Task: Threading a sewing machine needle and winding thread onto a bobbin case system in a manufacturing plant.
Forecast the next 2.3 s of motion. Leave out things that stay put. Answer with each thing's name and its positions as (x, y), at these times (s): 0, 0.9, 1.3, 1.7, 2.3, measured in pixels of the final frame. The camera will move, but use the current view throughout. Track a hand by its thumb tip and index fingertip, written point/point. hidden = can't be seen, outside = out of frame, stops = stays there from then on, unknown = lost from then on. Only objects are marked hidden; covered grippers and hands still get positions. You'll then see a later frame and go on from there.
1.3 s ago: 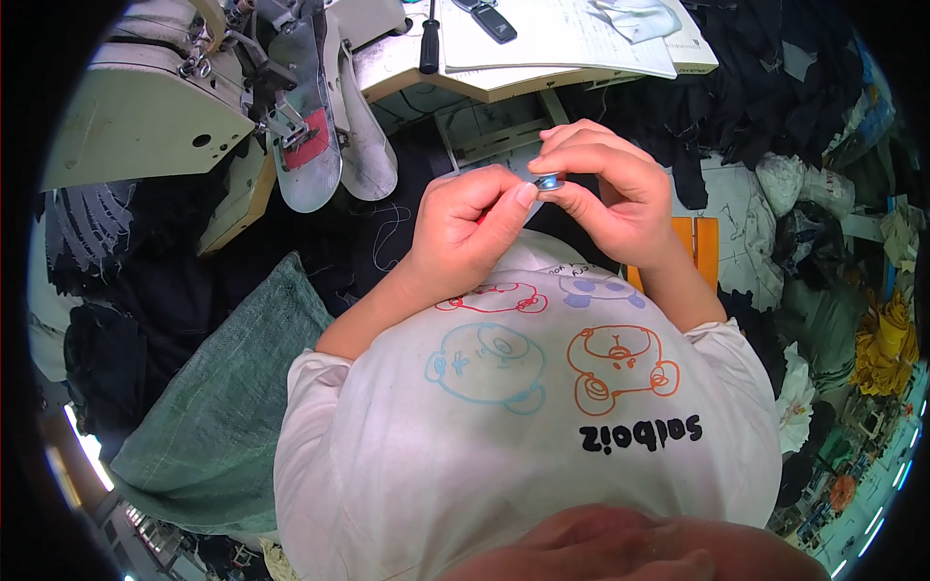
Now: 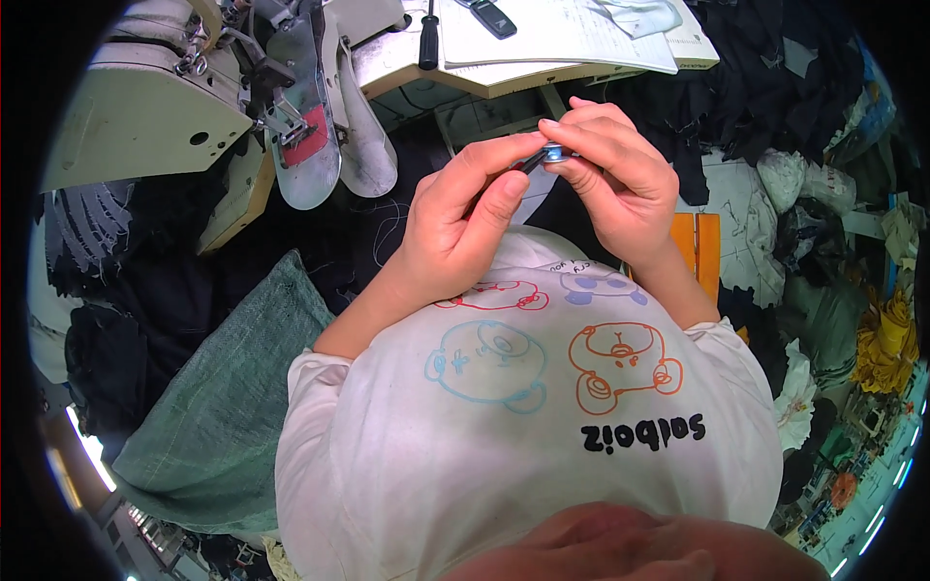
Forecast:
metal bobbin with blue thread: (554, 153) (565, 126) (545, 124) (540, 129) (539, 146)
red-handled thread snips: (511, 171) (499, 161) (494, 157) (520, 169) (523, 175)
left hand: (514, 181)/(539, 142) (481, 131)/(506, 96) (535, 161)/(531, 116) (513, 161)/(526, 125) (510, 159)/(523, 126)
right hand: (551, 165)/(543, 127) (587, 136)/(567, 104) (569, 139)/(563, 112) (552, 148)/(552, 122) (563, 141)/(525, 123)

